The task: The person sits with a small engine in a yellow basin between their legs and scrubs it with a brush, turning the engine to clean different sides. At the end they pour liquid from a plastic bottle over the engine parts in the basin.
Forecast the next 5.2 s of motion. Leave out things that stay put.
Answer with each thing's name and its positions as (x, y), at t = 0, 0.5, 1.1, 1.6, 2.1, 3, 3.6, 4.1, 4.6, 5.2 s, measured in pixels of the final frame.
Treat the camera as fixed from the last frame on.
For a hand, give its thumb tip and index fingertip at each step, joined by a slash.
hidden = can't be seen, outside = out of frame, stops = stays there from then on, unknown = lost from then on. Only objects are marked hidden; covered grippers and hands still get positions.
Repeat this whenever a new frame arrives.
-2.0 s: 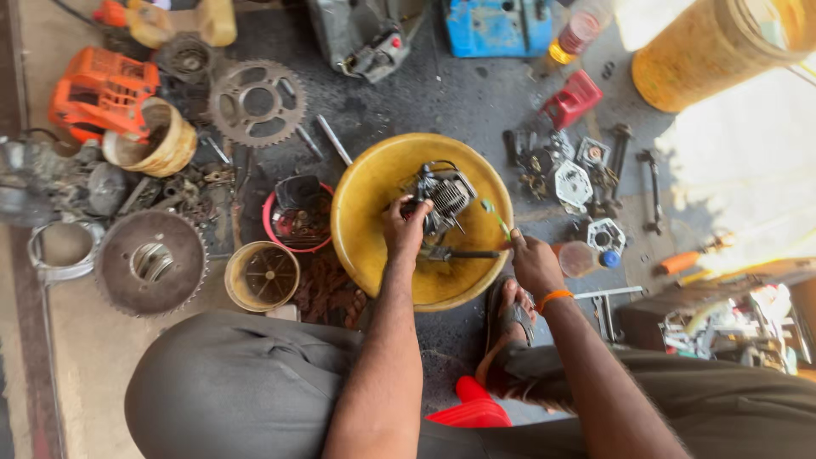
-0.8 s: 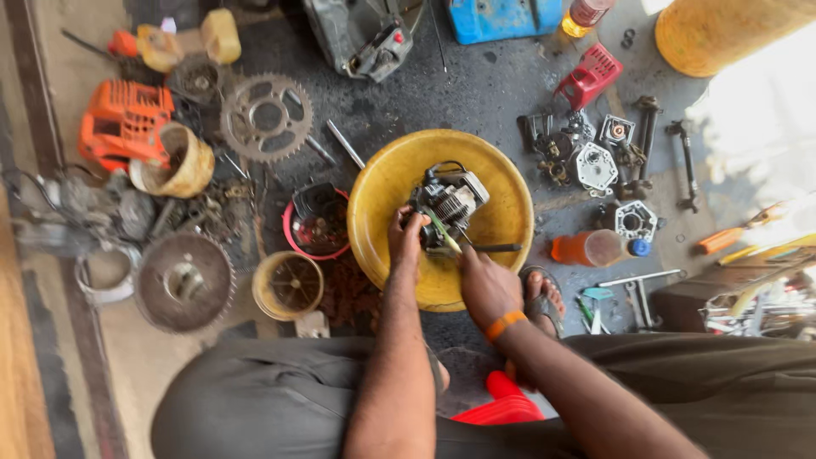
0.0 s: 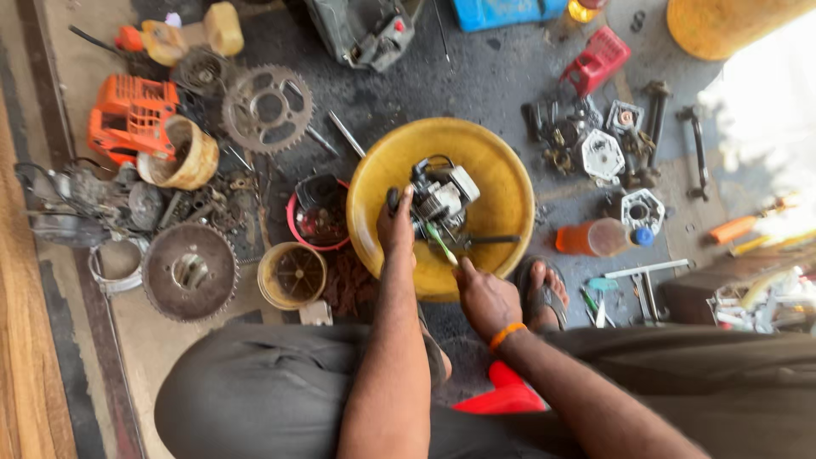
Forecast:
green and white toothbrush: (442, 246) (405, 239) (370, 239) (363, 252) (378, 245) (334, 256) (343, 222) (364, 233) (364, 245) (431, 225)
left hand: (404, 193)/(407, 210) (397, 202)/(407, 210) (382, 197)/(394, 201) (396, 193)/(417, 205) (410, 191)/(421, 202) (404, 197)/(412, 202) (401, 197)/(413, 206) (401, 193)/(417, 205) (409, 185)/(422, 202) (458, 172)/(427, 182)
right hand: (456, 272)/(462, 272) (438, 260)/(450, 264) (423, 249)/(439, 259) (431, 255)/(434, 260) (424, 256)/(426, 265) (436, 267)/(445, 255) (442, 247)/(449, 243) (446, 267)/(456, 260) (490, 252)/(502, 254) (491, 248)/(500, 255)

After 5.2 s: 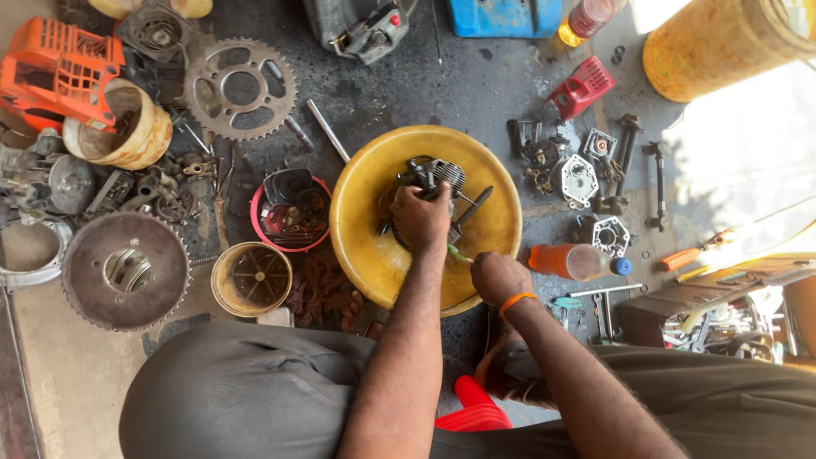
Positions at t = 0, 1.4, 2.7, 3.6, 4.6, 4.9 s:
small metal engine: (428, 193) (432, 192) (444, 172) (441, 167) (448, 168) (460, 190)
green and white toothbrush: (462, 258) (385, 344) stops
plastic bottle of orange liquid with blue cap: (575, 263) (682, 239) (794, 333) (788, 299) outside outside
left hand: (447, 183)/(411, 188) (451, 194)/(400, 195) (400, 186)/(429, 190) (452, 197)/(421, 180) (408, 186)/(421, 186) (409, 194)/(438, 204)
right hand: (472, 263)/(480, 271) (714, 231)/(659, 209) (579, 282)/(621, 220) (596, 248)/(658, 184) (673, 221)/(745, 174) (696, 206)/(762, 162)

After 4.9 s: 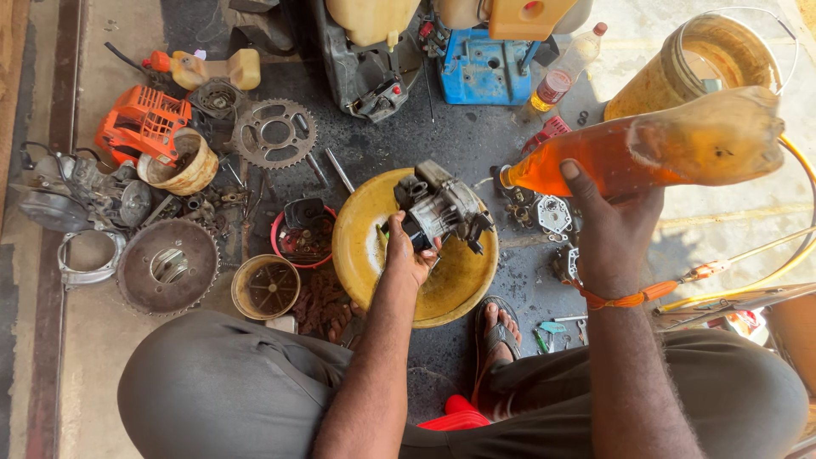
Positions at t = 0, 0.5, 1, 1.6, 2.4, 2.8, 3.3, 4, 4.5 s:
small metal engine: (441, 207) (437, 202) (418, 169) (408, 215) (430, 228) (424, 219) (416, 206) (421, 200) (411, 200)
plastic bottle of orange liquid with blue cap: (644, 150) (637, 152) (632, 149) (610, 164) (607, 171) (615, 172) (602, 172) (581, 178) (574, 181)
left hand: (400, 209)/(424, 220) (429, 207)/(412, 200) (386, 175)/(365, 166) (355, 199)/(398, 185) (392, 194)/(417, 192) (381, 209)/(414, 198) (387, 209)/(412, 195) (376, 189)/(412, 175) (374, 204)/(402, 185)
right hand: (571, 170)/(614, 144) (558, 170)/(604, 146) (567, 166)/(589, 142) (530, 195)/(561, 163) (523, 208)/(557, 171) (525, 205)/(559, 172) (522, 202)/(553, 172) (505, 218)/(535, 180) (497, 221)/(519, 190)

